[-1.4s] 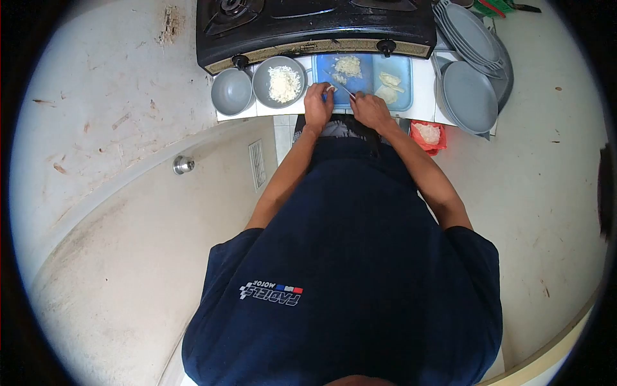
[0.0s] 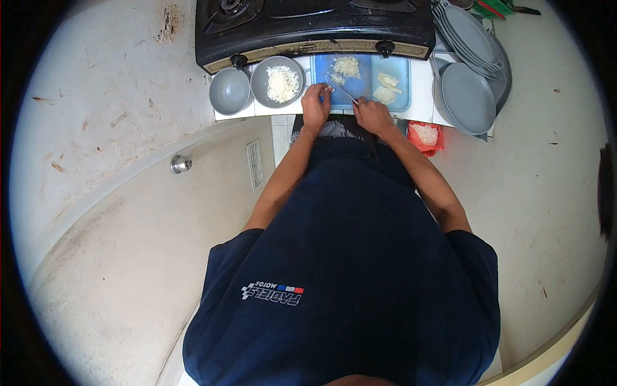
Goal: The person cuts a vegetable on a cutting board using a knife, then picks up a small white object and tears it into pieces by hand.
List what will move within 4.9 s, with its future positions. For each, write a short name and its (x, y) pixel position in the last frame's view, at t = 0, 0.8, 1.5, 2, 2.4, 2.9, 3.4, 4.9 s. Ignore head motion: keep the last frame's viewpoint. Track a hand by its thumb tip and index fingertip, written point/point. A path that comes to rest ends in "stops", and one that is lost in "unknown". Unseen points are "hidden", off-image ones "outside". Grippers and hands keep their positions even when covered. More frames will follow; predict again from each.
small kitchen knife: (350, 96) (341, 96) (341, 95) (349, 94) (345, 98) (344, 98) (347, 96) (337, 93)

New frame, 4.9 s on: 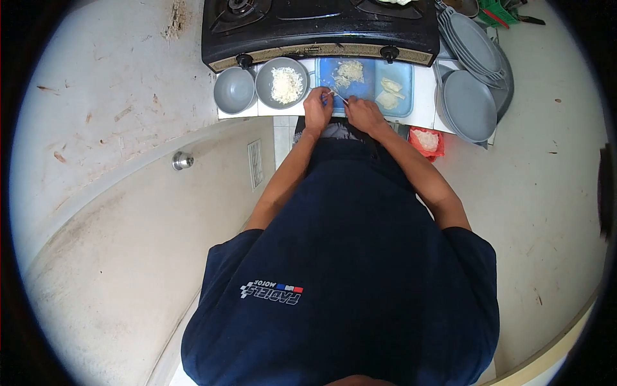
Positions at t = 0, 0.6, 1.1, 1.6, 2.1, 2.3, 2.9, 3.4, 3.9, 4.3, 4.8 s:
right hand: (347, 106)/(355, 106) (356, 110)/(364, 110) (348, 108)/(356, 108) (351, 110)/(359, 110) (359, 109)/(367, 109) (352, 108)/(360, 107) (351, 110)/(359, 110) (350, 110)/(359, 110) (344, 106)/(353, 105) stops

